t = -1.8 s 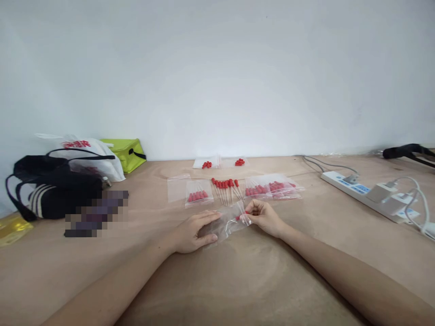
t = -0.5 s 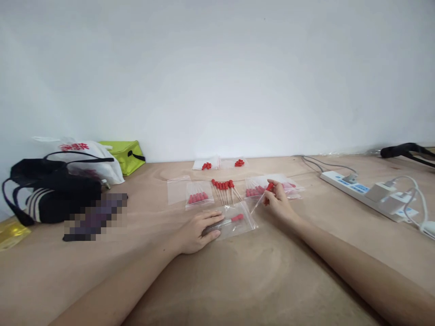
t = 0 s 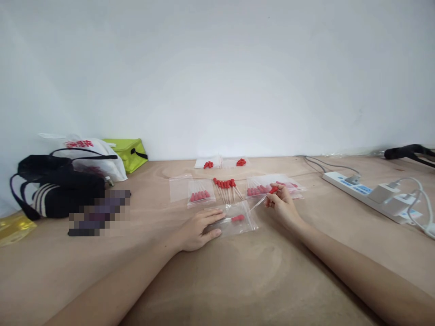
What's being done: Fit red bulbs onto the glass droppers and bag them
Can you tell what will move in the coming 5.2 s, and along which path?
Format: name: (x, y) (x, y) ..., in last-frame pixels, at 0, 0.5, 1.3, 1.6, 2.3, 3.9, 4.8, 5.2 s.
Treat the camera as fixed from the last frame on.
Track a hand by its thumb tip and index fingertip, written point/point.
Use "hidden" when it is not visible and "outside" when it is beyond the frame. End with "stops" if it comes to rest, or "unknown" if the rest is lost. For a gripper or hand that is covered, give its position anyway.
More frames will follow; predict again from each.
glass dropper with red bulb: (264, 197) (244, 209) (233, 219) stops
glass dropper with red bulb: (236, 188) (236, 188) (236, 188) (234, 186) (256, 196) (233, 218) stops
glass dropper with red bulb: hidden hidden hidden hidden (235, 188) (240, 179) (256, 196) (271, 192)
right hand: (267, 194)/(271, 187) (250, 207)/(249, 203) (239, 187)/(238, 182) (232, 189)/(233, 179) (256, 190)/(262, 189) (235, 180)/(235, 173) (258, 190)/(261, 189) (274, 186)/(277, 179)

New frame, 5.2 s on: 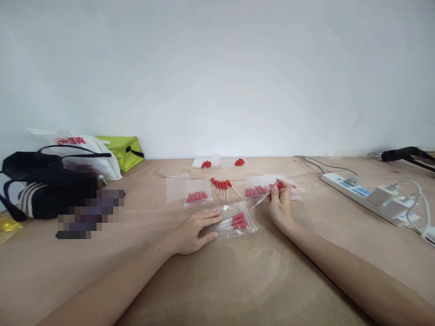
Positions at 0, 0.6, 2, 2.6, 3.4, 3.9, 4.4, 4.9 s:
glass dropper with red bulb: (269, 193) (254, 199) (228, 214) (228, 214) (228, 214) hidden hidden hidden
glass dropper with red bulb: (234, 189) (234, 189) hidden (265, 193) (246, 204) (232, 213) hidden hidden
right hand: (273, 187)/(275, 180) (257, 193)/(259, 191) unknown

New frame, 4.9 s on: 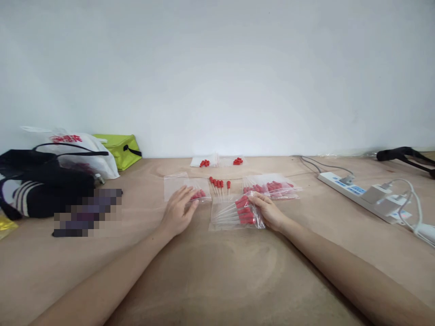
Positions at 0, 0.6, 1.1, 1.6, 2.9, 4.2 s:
clear zip bag: (236, 212) (202, 187) (191, 190) (187, 193) stops
clear zip bag: (174, 186) (160, 191) (158, 244) (212, 243) (221, 224) (225, 223)
glass dropper with red bulb: (228, 188) (228, 188) (228, 188) hidden (238, 211) (227, 223)
left hand: (196, 201)/(198, 191) (171, 203)/(163, 204) (137, 278)/(150, 256) (194, 233)/(207, 231) (215, 235)/(219, 218) (208, 238)/(216, 223)
right hand: (248, 197)/(250, 201) (214, 184)/(221, 187) (201, 191)/(208, 195) unknown

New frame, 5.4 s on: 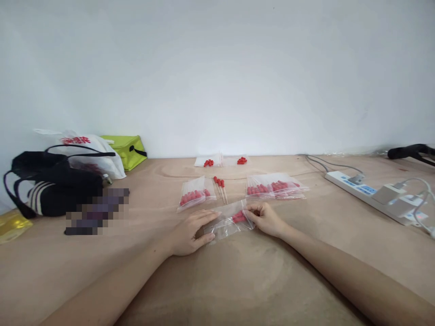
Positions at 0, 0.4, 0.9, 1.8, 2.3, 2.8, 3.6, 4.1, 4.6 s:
glass dropper with red bulb: (224, 190) (224, 190) (236, 179) (243, 206) (232, 215) (232, 215) (232, 215) hidden hidden
glass dropper with red bulb: (221, 189) (221, 189) (221, 189) (221, 189) (221, 189) (221, 185) (266, 194) (246, 204) hidden
right hand: (242, 215)/(242, 219) (240, 191)/(237, 193) (233, 181)/(235, 170) (251, 199)/(252, 198) (247, 201)/(246, 204) (219, 185)/(221, 184) (267, 191)/(272, 183) (250, 199)/(252, 198) unknown

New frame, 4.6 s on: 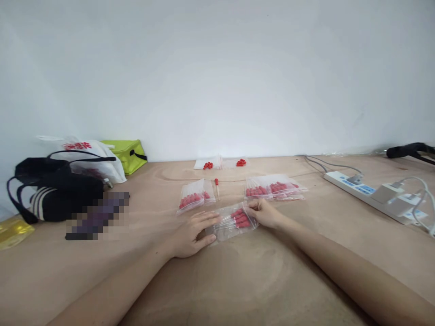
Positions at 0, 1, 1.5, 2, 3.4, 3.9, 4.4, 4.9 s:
clear zip bag: (192, 195) (192, 195) (192, 195) (192, 195) (192, 195) (193, 193) (221, 185) (226, 187)
clear zip bag: (232, 221) (234, 221) (234, 221) (234, 220) (236, 223) (243, 187) (251, 190) (264, 192)
zip bag of red-bulb droppers: (208, 193) (208, 193) (208, 193) (208, 193) (208, 193) (208, 193) (228, 187) (211, 190)
glass dropper with red bulb: (217, 188) (243, 174) (264, 195) (259, 197) (232, 215) hidden hidden hidden
left hand: (214, 237)/(223, 218) (213, 238)/(223, 223) (213, 237)/(223, 221) (214, 236)/(224, 220) (214, 234)/(226, 223) (196, 207)/(196, 193) (223, 194)/(224, 184) (206, 198)/(210, 189)

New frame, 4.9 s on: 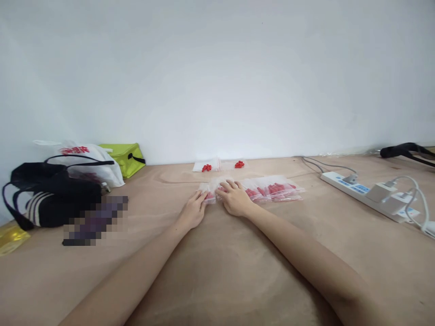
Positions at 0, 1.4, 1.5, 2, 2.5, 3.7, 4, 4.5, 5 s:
clear zip bag: (225, 189) (239, 189) (239, 189) (239, 190) (239, 190) (239, 190) (240, 190) (239, 189) (221, 196)
zip bag of red-bulb droppers: (211, 193) (216, 195) (216, 195) (216, 195) (216, 195) (216, 200) (215, 197) (177, 197) (173, 197)
left hand: (206, 201)/(210, 192) (206, 208)/(211, 207) (206, 208)/(210, 208) (208, 207)/(211, 208) (209, 206)/(213, 206) (212, 214)/(213, 197) (224, 216)/(228, 204) (186, 207)/(185, 201) (216, 209)/(221, 208)
right hand: (225, 201)/(218, 194) (232, 202)/(234, 205) (231, 203)/(234, 206) (226, 203)/(227, 206) (215, 204)/(217, 208) (231, 206)/(238, 200) (246, 190)/(249, 191) (244, 197)/(244, 200) (228, 205)/(227, 207)

